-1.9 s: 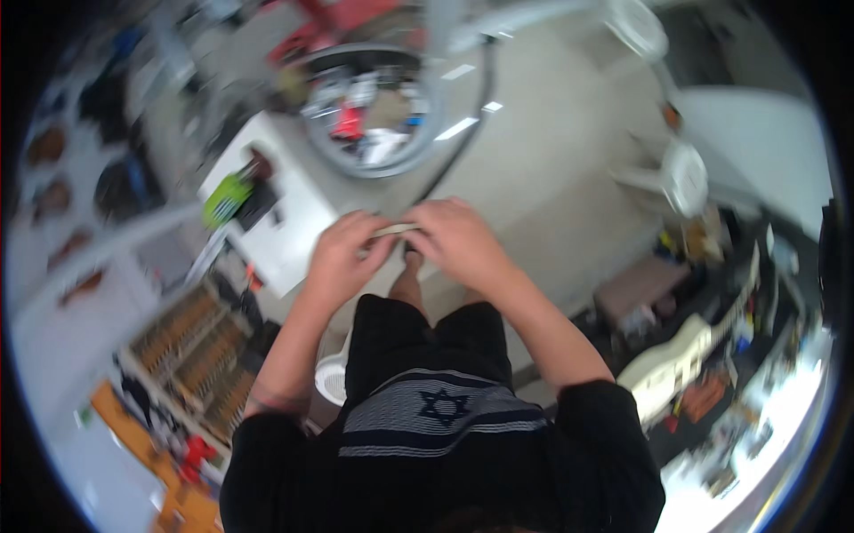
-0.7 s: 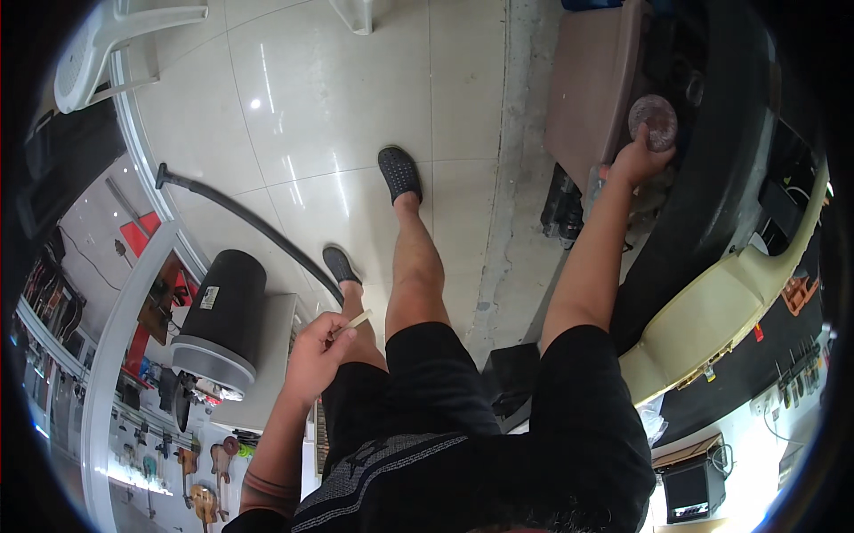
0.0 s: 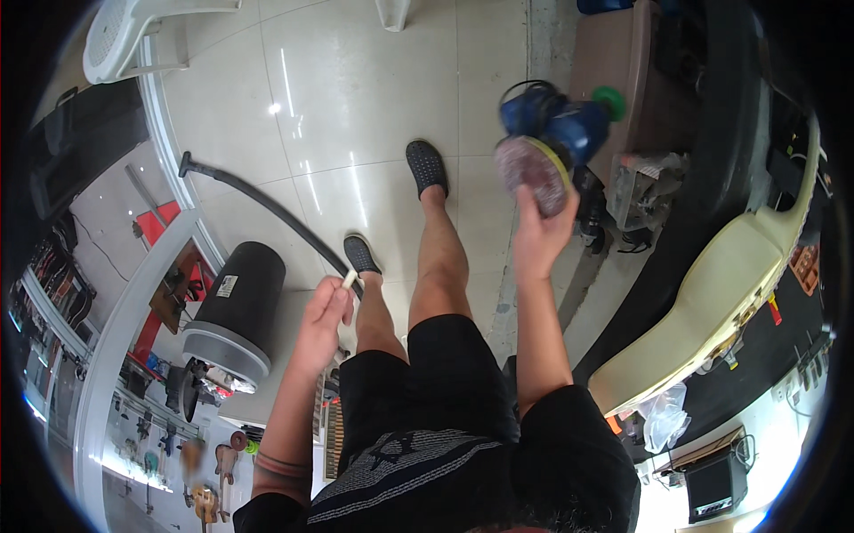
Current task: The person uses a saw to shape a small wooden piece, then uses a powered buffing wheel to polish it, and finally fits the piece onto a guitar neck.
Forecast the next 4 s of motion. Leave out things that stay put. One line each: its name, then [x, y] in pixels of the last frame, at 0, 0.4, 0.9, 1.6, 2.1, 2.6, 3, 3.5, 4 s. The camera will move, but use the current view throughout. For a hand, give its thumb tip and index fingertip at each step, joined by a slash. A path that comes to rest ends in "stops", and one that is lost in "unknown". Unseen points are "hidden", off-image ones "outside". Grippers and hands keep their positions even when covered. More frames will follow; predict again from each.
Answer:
small cream guitar nut blank: [350, 278] [373, 281] [360, 384] [537, 468] [550, 453] [560, 441] [551, 441] [540, 440] [525, 427]
blue bench grinder with buffing wheels: [566, 133] [406, 303] [374, 403] [514, 462] [553, 442] [552, 441] [541, 449] [538, 440] [519, 455]
black power cord: [524, 91] [453, 260] [384, 404] [505, 463] [537, 446] [535, 445] [527, 453] [552, 435] [508, 455]
left hand: [344, 290]/[347, 297] [405, 328]/[350, 295] [390, 399]/[349, 370] [510, 475]/[525, 464] [541, 444]/[565, 441] [538, 442]/[564, 442] [530, 449]/[553, 446] [529, 440]/[535, 440] [515, 438]/[522, 427]
right hand: [526, 184]/[551, 173] [382, 377]/[383, 360] [323, 441]/[323, 433] [465, 487]/[474, 483] [509, 452]/[513, 450] [522, 439]/[529, 436] [518, 449]/[526, 447] [530, 448]/[548, 441] [509, 481]/[525, 463]

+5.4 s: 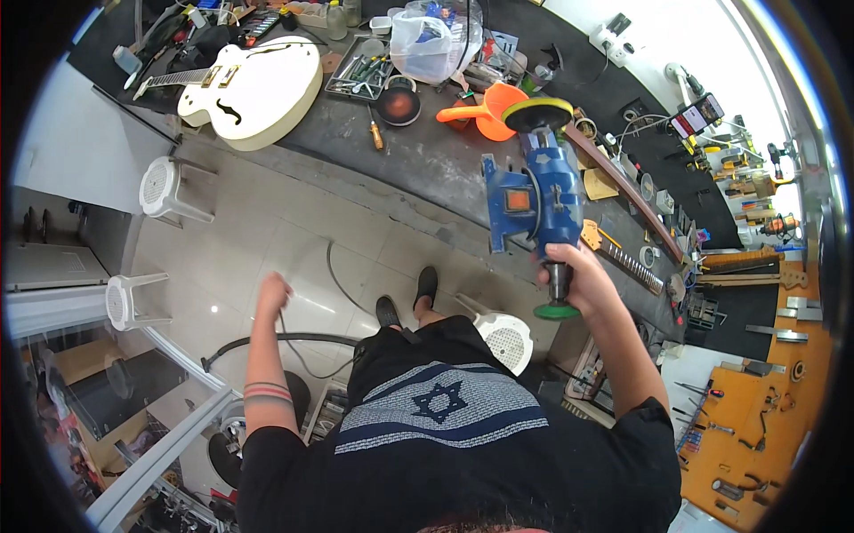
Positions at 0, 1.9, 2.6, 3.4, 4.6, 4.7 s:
blue bench grinder with buffing wheels: [544, 197] [501, 201] [513, 193] stops
black power cord: [296, 349] [544, 32] [468, 43] outside [541, 136] [540, 140]
right hand: [551, 248]/[546, 242] [528, 221]/[525, 187] [461, 118]/[452, 103] [432, 104]/[418, 69] [627, 101]/[620, 99] [622, 99]/[616, 99]

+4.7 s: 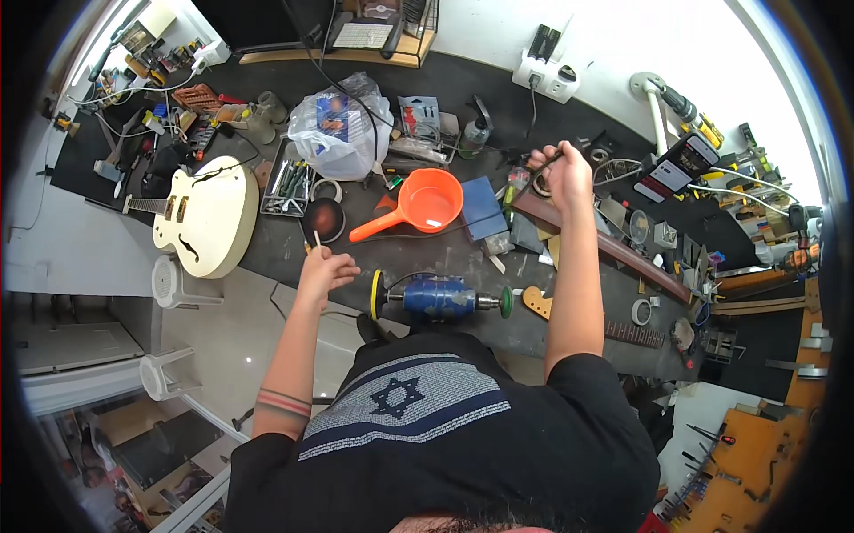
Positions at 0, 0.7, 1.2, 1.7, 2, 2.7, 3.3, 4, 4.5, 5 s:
small cream guitar nut blank: [318, 240] [329, 255] [338, 251] [317, 265] [316, 322] [295, 319] [315, 302] [341, 279] [311, 244] [334, 234]
black power cord: [460, 227] [450, 224] [450, 226] [458, 219] [445, 229] [351, 311] [315, 250] [360, 262] [359, 176] [385, 198]
white plastic stool with perforated seat: hidden hidden hidden hidden hidden [462, 396] [462, 396] [462, 396] [462, 396] [500, 417]
left hand: [341, 254]/[329, 252] [329, 268]/[327, 273] [338, 265]/[335, 270] [320, 276]/[316, 286] [341, 337]/[328, 329] [311, 300]/[306, 296] [286, 96]/[252, 95] [352, 299]/[338, 296] [329, 257]/[320, 258] [337, 254]/[334, 250]
right hand: [564, 136]/[556, 139] [555, 92]/[542, 104] [555, 91]/[547, 106] [561, 82]/[552, 93] [547, 137]/[560, 135] [369, 323]/[357, 322] [342, 149]/[350, 151] [392, 151]/[384, 126] [525, 310]/[515, 295] [508, 439]/[509, 434]

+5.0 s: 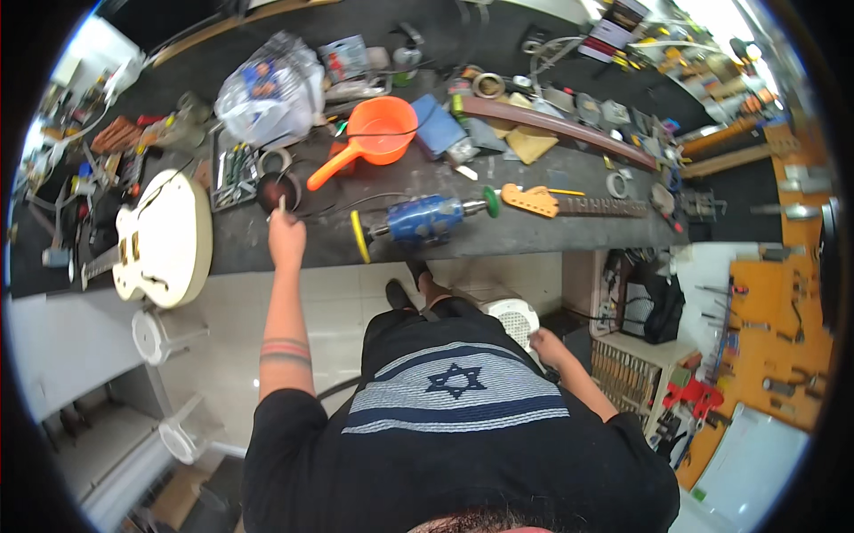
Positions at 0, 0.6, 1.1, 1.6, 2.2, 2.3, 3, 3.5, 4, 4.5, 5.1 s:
small cream guitar nut blank: [282, 204] [297, 200] [639, 201] [697, 268] [689, 260] [684, 250] [652, 219] [643, 226] [582, 238] [595, 231] [596, 231]
black power cord: [320, 149] [335, 194] hidden hidden hidden hidden hidden hidden hidden hidden hidden
hand saw with cream handle: hidden hidden [758, 247] [758, 247] [758, 247] [758, 247] [759, 247] [757, 240] [757, 252] [675, 229] [607, 217]
white plastic stool with perforated seat: [512, 322] [534, 333] hidden hidden hidden hidden hidden hidden hidden hidden hidden
left hand: [291, 222]/[286, 219] [293, 210]/[296, 204] [637, 206]/[634, 210] [697, 268]/[694, 271] [687, 266]/[686, 264] [681, 260]/[681, 256] [651, 226]/[646, 224] [641, 235]/[637, 234] [580, 245]/[576, 241] [597, 255]/[593, 250] [581, 246]/[575, 227]
right hand: [528, 342]/[527, 337] [536, 323]/[536, 319] [667, 256]/[668, 250] [699, 307]/[700, 303] [703, 289]/[701, 284] [701, 269]/[699, 265] [738, 249]/[741, 259] [736, 232]/[737, 243] [741, 244]/[739, 248] [644, 254]/[646, 250] [592, 233]/[598, 229]

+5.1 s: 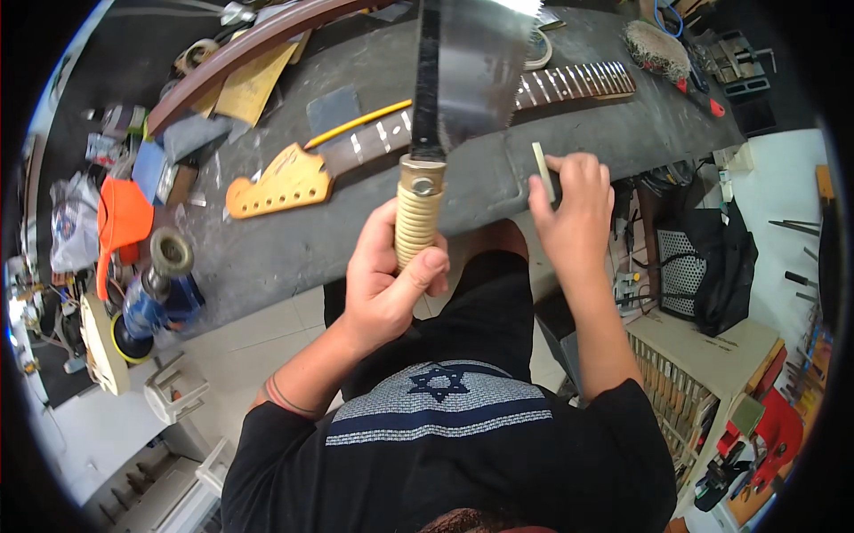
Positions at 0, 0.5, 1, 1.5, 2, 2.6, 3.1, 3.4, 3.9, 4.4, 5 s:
small cream guitar nut blank: [543, 171] [366, 219] [335, 258] [272, 282] [262, 291] stops
hand saw with cream handle: [434, 133] [270, 331] [254, 323] [253, 342] [263, 353] [268, 351] [267, 362] [256, 356] [268, 364] [258, 363] [244, 351]
left hand: [436, 248]/[424, 195] [322, 372]/[303, 345] [311, 374]/[293, 357] [318, 413]/[282, 393] [342, 429]/[304, 404] [344, 429]/[307, 405] [344, 432]/[306, 408] [341, 423]/[302, 395] [349, 432]/[312, 407] [343, 427]/[306, 402] [337, 409]/[304, 379]
right hand: [538, 178]/[552, 165] [388, 218]/[390, 216] [367, 260]/[355, 245] [291, 280]/[283, 275] [286, 286]/[272, 284] [284, 285]/[271, 283] [281, 283]/[271, 283] stops

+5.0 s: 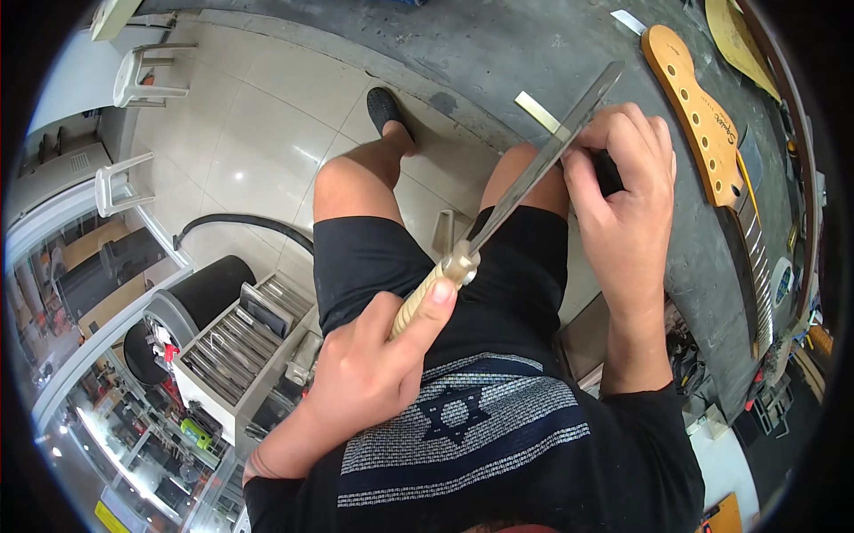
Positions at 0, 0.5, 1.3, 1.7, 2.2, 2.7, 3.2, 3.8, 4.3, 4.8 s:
small cream guitar nut blank: [542, 115] [536, 122] [536, 120] [534, 120] [527, 117] [529, 116] [525, 117] [530, 115] [524, 114] [531, 112]
hand saw with cream handle: [510, 203] [508, 208] [498, 215] [495, 214] [501, 195] [520, 170] [470, 233] [501, 197] [505, 177] [516, 176]
left hand: [409, 332]/[443, 281] [406, 339]/[445, 289] [413, 329]/[436, 290] [411, 328]/[433, 291] [420, 314]/[442, 270] [432, 302]/[458, 253] [400, 344]/[426, 298] [422, 316]/[450, 266] [426, 304]/[451, 254] [434, 298]/[457, 248]

